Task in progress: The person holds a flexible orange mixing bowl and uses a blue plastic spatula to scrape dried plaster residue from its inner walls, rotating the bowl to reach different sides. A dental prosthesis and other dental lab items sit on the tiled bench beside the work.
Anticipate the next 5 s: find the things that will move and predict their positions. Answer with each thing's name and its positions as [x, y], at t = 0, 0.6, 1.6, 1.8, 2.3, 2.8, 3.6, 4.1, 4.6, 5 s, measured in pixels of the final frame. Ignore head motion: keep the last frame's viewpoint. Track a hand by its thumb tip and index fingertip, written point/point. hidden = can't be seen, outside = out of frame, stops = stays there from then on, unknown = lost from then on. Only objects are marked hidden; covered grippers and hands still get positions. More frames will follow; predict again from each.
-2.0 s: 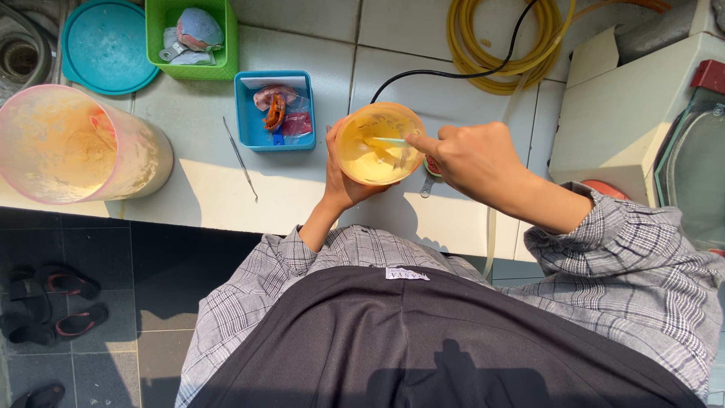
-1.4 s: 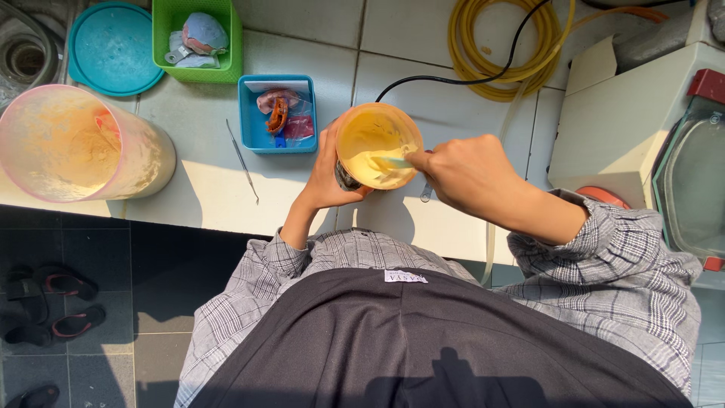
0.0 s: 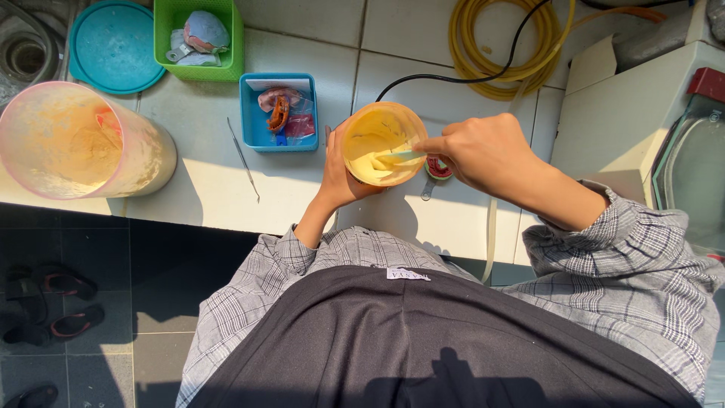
light blue plastic spatula: [410, 154] [404, 153] [396, 152] [406, 163] [412, 159] [378, 111] [404, 164] [399, 140] [397, 138] [426, 148]
left hand: [392, 181]/[363, 119] [391, 185]/[355, 113] [335, 187]/[294, 132] [387, 200]/[346, 101] [392, 188]/[365, 110] [374, 191]/[375, 113] [396, 176]/[353, 116] [396, 169]/[351, 113] [389, 176]/[372, 112] [397, 172]/[363, 125]
right hand: [444, 151]/[420, 146] [432, 160]/[410, 146] [423, 163]/[405, 145] [426, 166]/[409, 155] [441, 160]/[416, 150] [414, 97]/[388, 103] [430, 171]/[409, 158] [435, 158]/[406, 137] [435, 138]/[392, 141] [456, 151]/[436, 138]

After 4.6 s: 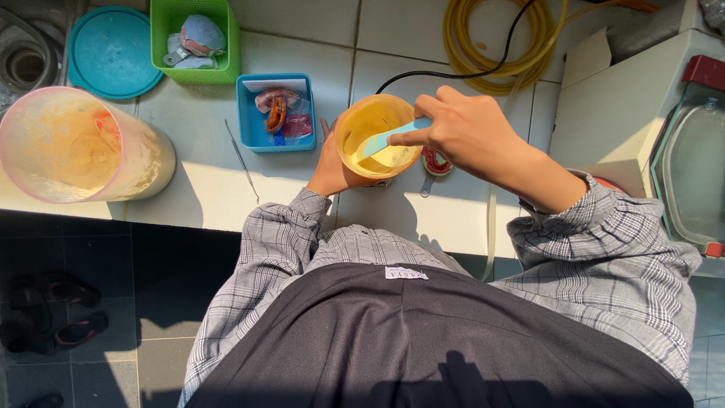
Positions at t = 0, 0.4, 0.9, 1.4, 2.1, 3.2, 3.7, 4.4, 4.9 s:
orange flexible mixing bowl: [378, 137] [386, 147] [380, 143] [376, 152] [358, 153] [351, 160] [356, 165] [372, 167] [360, 164]
light blue plastic spatula: [394, 135] [424, 144] [402, 164] [413, 165] [398, 139] [374, 157] [383, 179] [404, 168] [400, 164]
left hand: [388, 174]/[369, 111] [396, 170]/[360, 124] [393, 169]/[357, 121] [369, 201]/[349, 121] [294, 153]/[337, 111] [295, 135]/[341, 123] [301, 140]/[351, 129] [322, 139]/[363, 128] [309, 152]/[332, 124]
right hand: [432, 134]/[389, 138] [453, 147]/[433, 134] [429, 174]/[406, 158] [460, 161]/[420, 152] [444, 159]/[407, 136] [428, 173]/[380, 152] [431, 184]/[385, 174] [454, 175]/[411, 160] [432, 183]/[408, 159]

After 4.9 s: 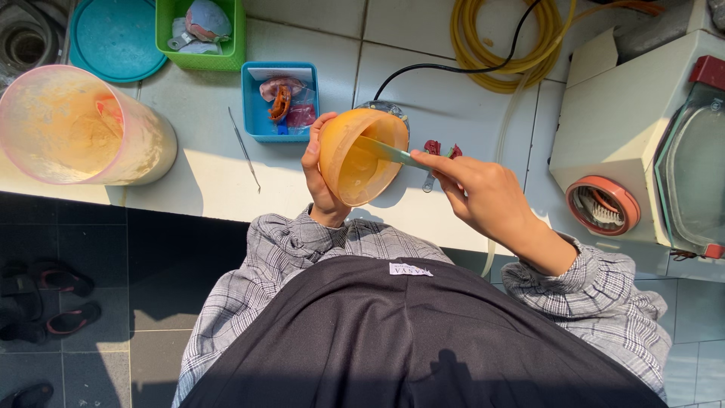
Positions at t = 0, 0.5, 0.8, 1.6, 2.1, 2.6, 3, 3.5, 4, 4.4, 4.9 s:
orange flexible mixing bowl: [364, 156] [358, 150] [363, 152] [362, 155] [363, 148] [366, 145] [368, 148] [362, 139] [365, 139] [365, 136] [367, 142]
light blue plastic spatula: [404, 156] [394, 196] [393, 179] [400, 160] [393, 167] [414, 151] [397, 144] [380, 164] [390, 162] [396, 135] [399, 144]
left hand: [313, 142]/[337, 115] [301, 143]/[328, 111] [304, 140]/[355, 112] [304, 139]/[338, 113] [307, 131]/[348, 115] [313, 132]/[349, 111] [304, 135]/[358, 119] [299, 139]/[345, 117] [312, 131]/[352, 118] stops
right hand: [436, 177]/[413, 152] [411, 204]/[389, 191] [432, 199]/[409, 177] [440, 192]/[410, 163] [435, 192]/[402, 164] [440, 164]/[419, 142] [431, 171]/[408, 143] [423, 185]/[395, 157] [425, 179]/[402, 149] [428, 173]/[407, 142] [429, 172]/[412, 145]

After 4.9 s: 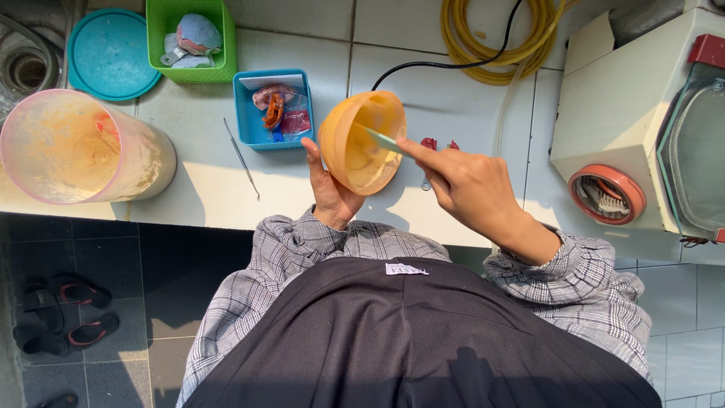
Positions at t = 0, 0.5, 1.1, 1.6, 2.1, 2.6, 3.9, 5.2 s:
orange flexible mixing bowl: [362, 143] [380, 151] [387, 157] [358, 150] [367, 146] [362, 150] [374, 142] [397, 152]
light blue plastic spatula: [392, 144] [414, 156] [421, 122] [392, 190] [396, 140] [394, 164] [404, 159] [426, 114]
left hand: [301, 141]/[350, 121] [333, 133]/[376, 130] [340, 145]/[375, 137] [300, 142]/[348, 120] [313, 136]/[360, 123] [301, 140]/[359, 124] [322, 134]/[366, 123] [350, 131]/[391, 133]
right hand: [425, 171]/[405, 144] [451, 163]/[404, 158] [466, 131]/[434, 115] [405, 197]/[393, 186] [428, 167]/[406, 146] [429, 180]/[403, 157] [435, 179]/[416, 158] [457, 123]/[440, 111]

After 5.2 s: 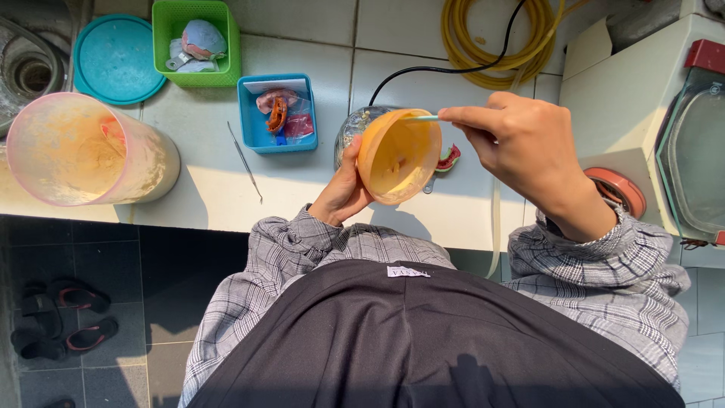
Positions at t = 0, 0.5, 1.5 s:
orange flexible mixing bowl: [399, 155] [369, 141] [400, 161]
light blue plastic spatula: [428, 118] [397, 176] [414, 131]
left hand: [353, 135]/[392, 137] [303, 138]/[367, 112] [354, 123]/[401, 130]
right hand: [460, 126]/[442, 114] [413, 179]/[408, 171] [455, 145]/[414, 136]

